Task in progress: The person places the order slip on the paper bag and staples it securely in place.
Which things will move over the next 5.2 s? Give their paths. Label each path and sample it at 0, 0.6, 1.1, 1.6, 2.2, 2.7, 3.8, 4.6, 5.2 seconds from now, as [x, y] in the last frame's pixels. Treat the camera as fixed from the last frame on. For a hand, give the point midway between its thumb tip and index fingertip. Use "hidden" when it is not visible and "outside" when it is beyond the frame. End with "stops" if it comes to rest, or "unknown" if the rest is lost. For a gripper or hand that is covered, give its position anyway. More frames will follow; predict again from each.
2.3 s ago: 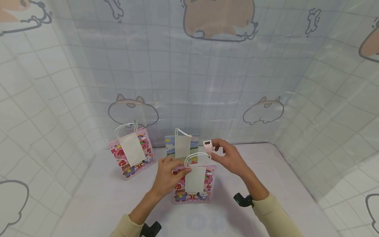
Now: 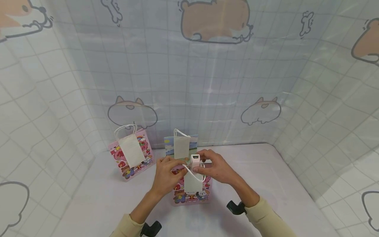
left hand: [182, 169] [182, 170] [183, 170] [184, 168] [187, 170] [189, 169] stops

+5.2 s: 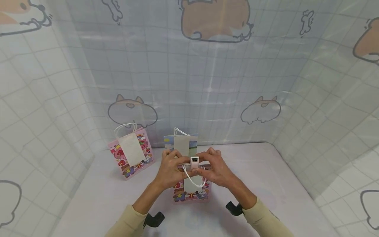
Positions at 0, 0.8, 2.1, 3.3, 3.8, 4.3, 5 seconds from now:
pink cartoon paper bag with white slip: [192, 184] [192, 184] [193, 181] [201, 176] [209, 172] [215, 167] [221, 161]
small pink stapler: [195, 162] [198, 158] [216, 149] [243, 174] [244, 181] [241, 186] [238, 191]
left hand: [191, 169] [183, 170] [172, 182] [181, 178] [189, 175] [196, 171] [203, 165]
right hand: [188, 167] [190, 163] [209, 152] [238, 178] [238, 184] [237, 189] [232, 194]

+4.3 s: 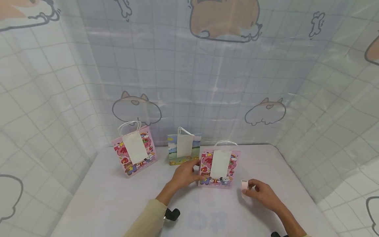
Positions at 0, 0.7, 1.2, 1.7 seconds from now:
pink cartoon paper bag with white slip: [219, 167] [225, 162] [228, 160] [228, 159]
small pink stapler: [245, 187] [241, 193] stops
left hand: [199, 171] [206, 165] stops

